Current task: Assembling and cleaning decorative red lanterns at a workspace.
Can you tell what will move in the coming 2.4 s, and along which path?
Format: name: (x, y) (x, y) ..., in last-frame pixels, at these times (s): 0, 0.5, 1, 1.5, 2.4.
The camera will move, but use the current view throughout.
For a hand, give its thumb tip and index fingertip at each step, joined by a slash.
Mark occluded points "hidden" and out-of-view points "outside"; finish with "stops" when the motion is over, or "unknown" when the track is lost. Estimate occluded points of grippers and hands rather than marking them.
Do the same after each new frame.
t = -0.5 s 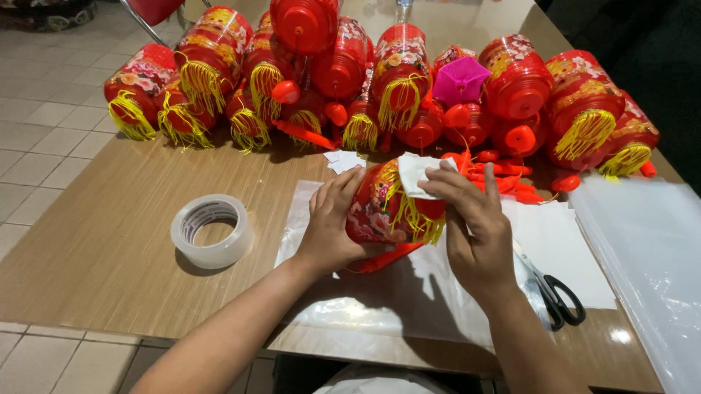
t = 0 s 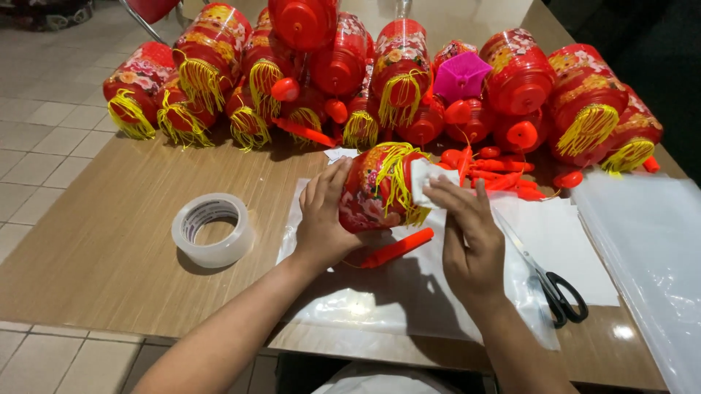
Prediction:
red floral lantern with yellow tassel: (380, 190) (383, 192) (386, 193) (382, 192) (296, 165)
folded white wipe: (430, 182) (425, 183) (424, 174) (428, 184) (426, 260)
left hand: (392, 238)/(349, 158) (394, 240)/(350, 160) (395, 240)/(354, 162) (393, 242)/(353, 161) (280, 139)/(269, 162)
right hand: (451, 210)/(423, 195) (446, 210)/(419, 192) (449, 196)/(423, 177) (455, 205)/(429, 184) (416, 279)/(415, 257)

